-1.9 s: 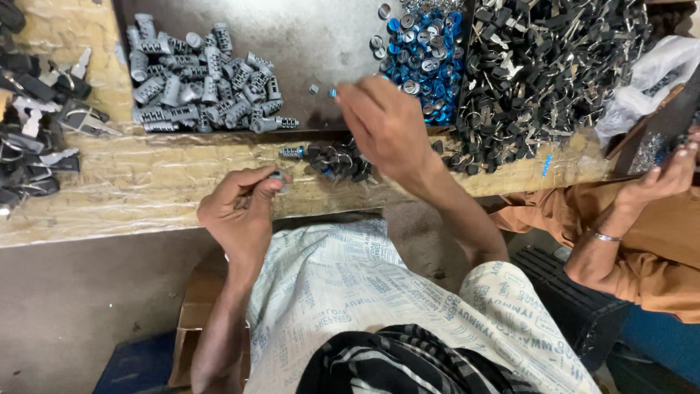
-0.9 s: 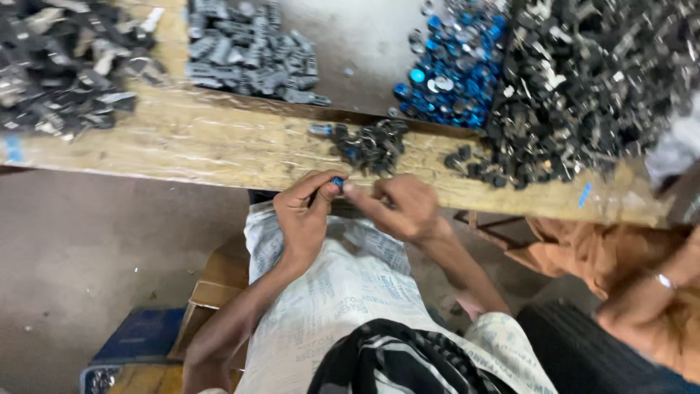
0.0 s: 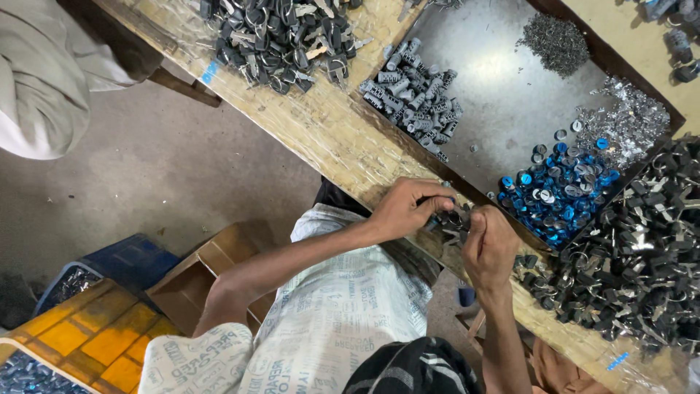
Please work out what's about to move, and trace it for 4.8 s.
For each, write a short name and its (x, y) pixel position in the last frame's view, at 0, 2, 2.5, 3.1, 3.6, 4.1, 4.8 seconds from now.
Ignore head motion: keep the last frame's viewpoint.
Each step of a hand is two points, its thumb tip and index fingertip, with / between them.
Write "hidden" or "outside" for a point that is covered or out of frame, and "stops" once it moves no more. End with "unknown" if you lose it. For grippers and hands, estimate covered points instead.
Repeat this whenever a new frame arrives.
left hand: (449, 205)/(453, 196) (435, 182)/(440, 172) (438, 186)/(443, 185) (446, 195)/(453, 198) (435, 194)/(440, 197) (423, 168)/(421, 171) (420, 169)/(419, 172)

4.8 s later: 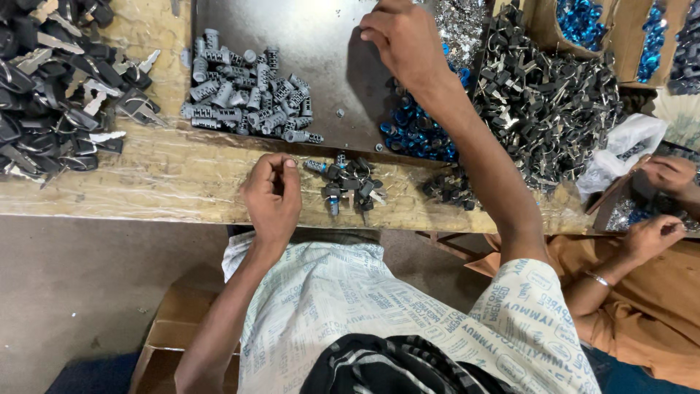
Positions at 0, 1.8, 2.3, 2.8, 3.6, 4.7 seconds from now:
left hand: (290, 162)/(291, 165) (287, 160)/(287, 161) (287, 161)/(286, 162) (277, 162)/(284, 169) (327, 184)/(336, 185) (310, 191)/(317, 190)
right hand: (359, 28)/(360, 20) (317, 44)/(325, 41) unknown

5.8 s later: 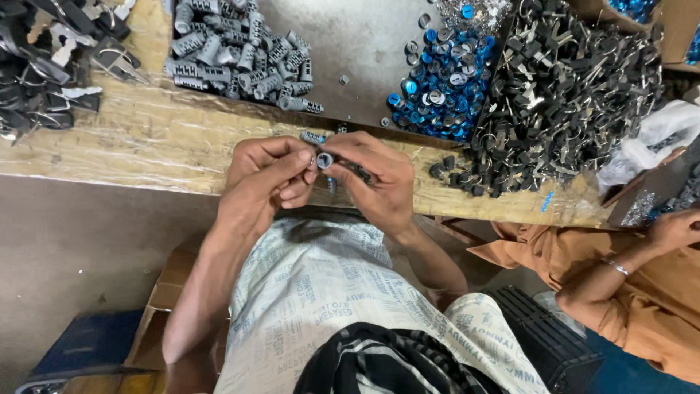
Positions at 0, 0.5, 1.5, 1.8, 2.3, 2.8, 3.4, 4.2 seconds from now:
grey lock cylinder: (324, 161) (330, 168) (273, 145) (273, 136) (274, 137) (302, 162) (333, 240) (317, 159)
blue lock cap: hidden hidden hidden hidden (370, 44) (366, 101) (343, 126) (317, 154)
left hand: (303, 153)/(310, 164) (317, 161)/(316, 169) (269, 135)/(266, 129) (268, 129)/(264, 125) (271, 131)/(267, 127) (299, 154)/(297, 146) (335, 227)/(335, 215) (316, 156)/(317, 150)
right hand: (326, 169)/(325, 148) (333, 178)/(336, 155) (401, 72)/(403, 75) (385, 46)/(391, 45) (373, 48)/(388, 60) (366, 115)/(368, 104) (333, 251)/(343, 222) (352, 173)/(346, 158)

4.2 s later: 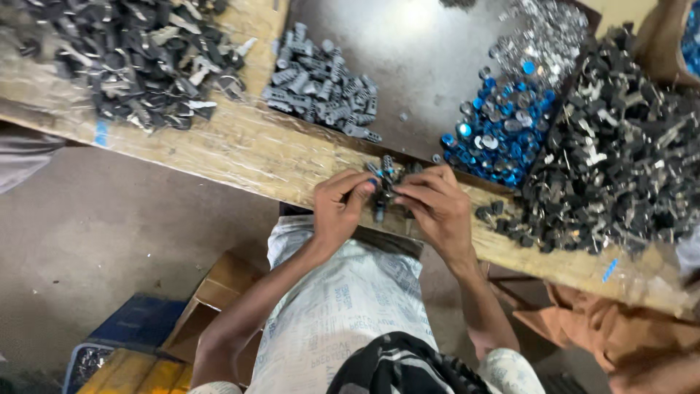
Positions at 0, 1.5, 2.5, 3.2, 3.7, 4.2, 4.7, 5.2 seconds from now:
grey lock cylinder: (371, 186) (404, 180) hidden hidden hidden hidden hidden hidden
blue lock cap: (372, 182) (404, 176) hidden hidden hidden hidden hidden hidden
black-headed keys on a ring: (394, 193) (427, 195) hidden hidden hidden hidden hidden hidden
left hand: (371, 184)/(372, 178) (396, 186)/(396, 183) (346, 155)/(353, 157) (350, 149)/(354, 148) (367, 161)/(370, 154) (377, 177)/(380, 178) (354, 149)/(352, 145) (347, 157)/(352, 162)
right hand: (401, 203)/(397, 189) (414, 178)/(409, 170) unknown

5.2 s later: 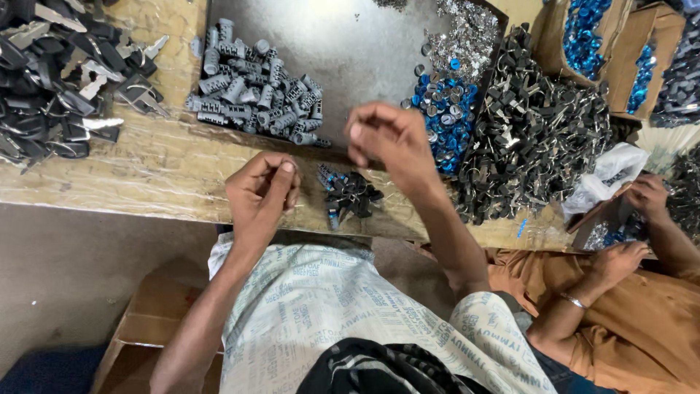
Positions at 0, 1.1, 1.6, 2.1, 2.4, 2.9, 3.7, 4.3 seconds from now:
left hand: (291, 165)/(298, 169) (318, 192)/(315, 190) (295, 163)/(294, 163) (281, 161)/(286, 166) (292, 173)/(303, 179) (310, 194)/(320, 195) (294, 182)/(301, 186) (303, 177)/(311, 188)
right hand: (354, 127)/(349, 129) (335, 177)/(330, 168) unknown

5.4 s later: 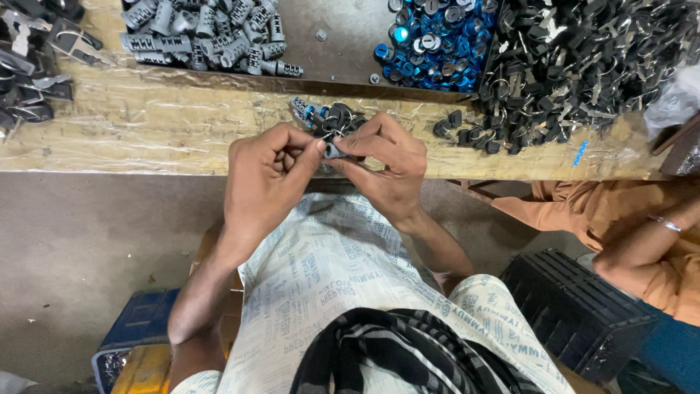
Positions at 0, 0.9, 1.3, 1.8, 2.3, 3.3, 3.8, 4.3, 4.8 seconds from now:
grey lock cylinder: (331, 150) (279, 125) (262, 109) (261, 106) (338, 187) (268, 139) (273, 137) (277, 134) (294, 129)
blue lock cap: hidden hidden hidden outside (341, 181) (270, 135) (275, 132) (278, 129) (297, 125)
black-headed keys on a ring: hidden hidden hidden hidden hidden hidden (373, 137) (352, 130) (319, 128)
left hand: (318, 144)/(312, 155) (272, 118)/(271, 115) (258, 106)/(255, 99) (257, 102)/(256, 95) (333, 184)/(331, 175) (270, 134)/(274, 133) (273, 133)/(280, 128) (274, 130)/(283, 124) (296, 125)/(300, 121)
right hand: (329, 159)/(339, 141) (326, 117)/(327, 99) (369, 2)/outside (354, 6)/outside (343, 188)/(344, 175) (351, 147)/(329, 102) (381, 144)/(387, 122) (350, 137)/(364, 100) (333, 138)/(321, 121)

